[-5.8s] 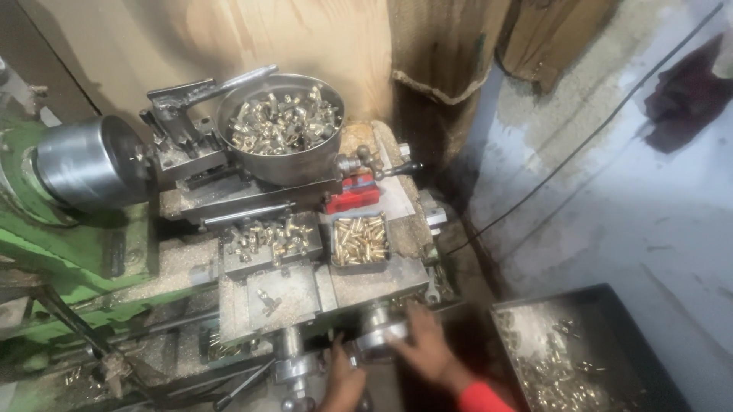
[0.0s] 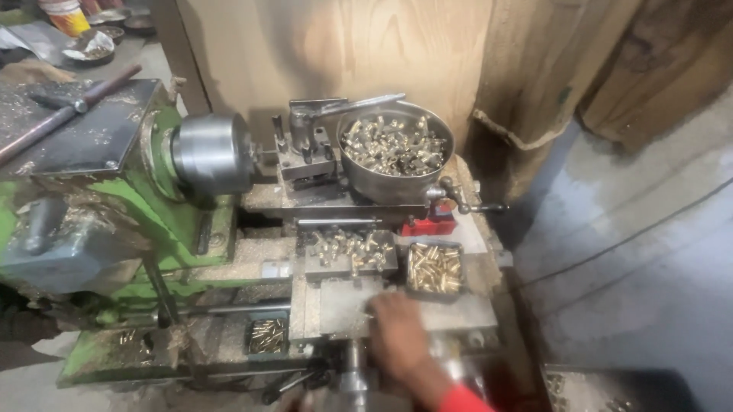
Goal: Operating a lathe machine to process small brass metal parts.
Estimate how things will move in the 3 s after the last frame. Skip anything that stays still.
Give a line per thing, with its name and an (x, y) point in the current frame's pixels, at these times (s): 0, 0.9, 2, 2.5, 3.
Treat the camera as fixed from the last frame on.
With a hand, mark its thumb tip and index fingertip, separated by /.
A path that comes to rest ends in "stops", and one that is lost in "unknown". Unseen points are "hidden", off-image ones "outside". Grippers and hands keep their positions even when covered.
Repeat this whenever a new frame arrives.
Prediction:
right hand: (378, 324)/(372, 310) (440, 339)/(448, 320) unknown

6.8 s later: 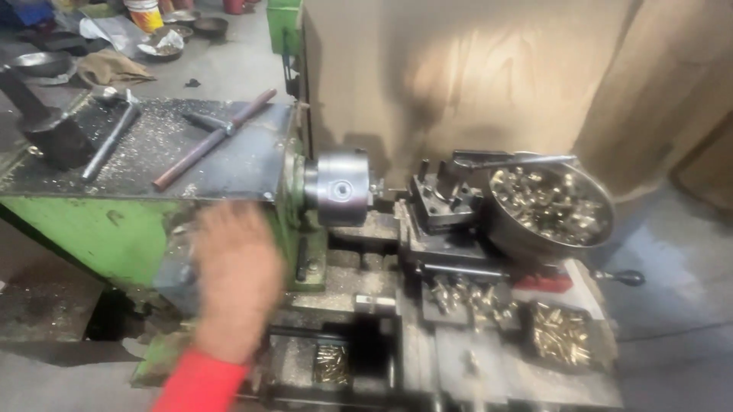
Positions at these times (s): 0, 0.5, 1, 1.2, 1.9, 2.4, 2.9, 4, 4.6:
T-handle chuck key: (227, 129) (227, 129) (227, 129) (227, 129) (239, 141) (340, 136) (337, 150) (324, 142) (327, 145)
small brass fitting: (379, 189) (379, 189) (379, 189) (379, 189) (379, 189) (379, 189) (379, 189) (379, 189) (389, 209)
small brass fitting: (471, 365) (471, 365) hidden hidden hidden hidden hidden (481, 348) (515, 361)
left hand: (256, 235)/(246, 217) (372, 213)/(339, 145) (376, 215)/(338, 150) (381, 216)/(345, 151) (367, 203)/(346, 158) (337, 165)/(319, 121) (336, 157)/(302, 167) (350, 141)/(331, 123) (397, 233)/(394, 211)

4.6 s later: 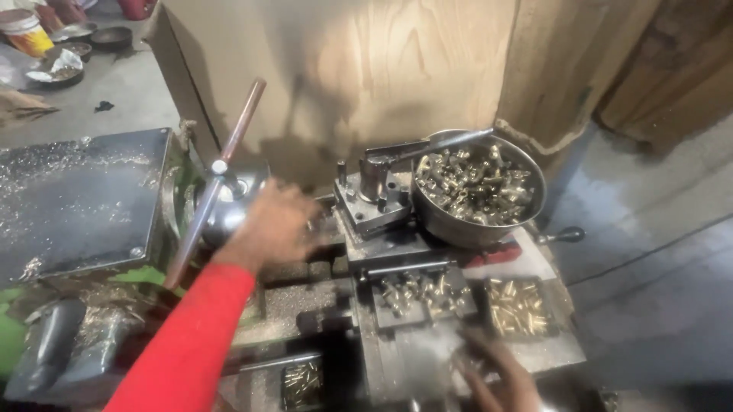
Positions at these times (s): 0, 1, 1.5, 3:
T-handle chuck key: (219, 169) (224, 168) (223, 169) (234, 222)
small brass fitting: (467, 364) (307, 243) (288, 209) hidden
left hand: (325, 249)/(319, 224) (225, 166)/(208, 138) (223, 166)/(205, 142) (214, 213)/(219, 209)
right hand: (461, 364)/(461, 333) (311, 250)/(315, 237) (298, 205)/(299, 202) (253, 272)/(279, 257)

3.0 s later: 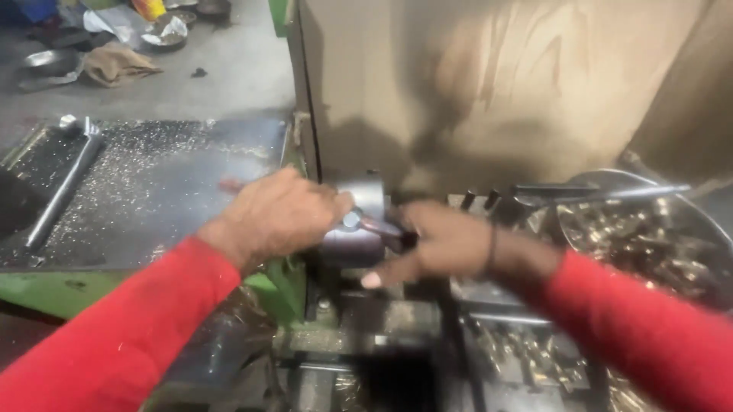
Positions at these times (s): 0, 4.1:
T-handle chuck key: (350, 220) (172, 133)
lathe carriage with tool post: (573, 349) (496, 284)
right hand: (374, 285)/(393, 267) outside

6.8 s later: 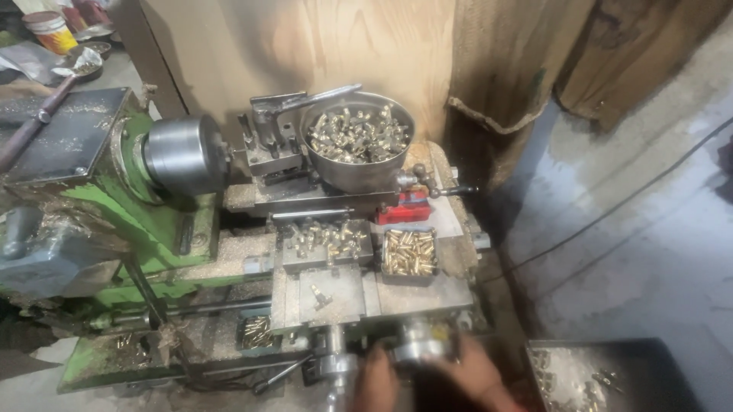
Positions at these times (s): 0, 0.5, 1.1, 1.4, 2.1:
steel carriage handwheel: (419, 349) (417, 348) (409, 356) (402, 353) (419, 348)
lathe carriage with tool post: (355, 235) (353, 231) (349, 240) (341, 239) (352, 235)
left hand: (389, 368)/(378, 345) (390, 366)/(381, 355) (407, 381)/(380, 339) (387, 379)/(365, 348) (387, 363)/(379, 343)
right hand: (427, 355)/(445, 331) (451, 350)/(459, 331) (402, 362)/(429, 331) (416, 350)/(441, 320) (434, 353)/(457, 331)

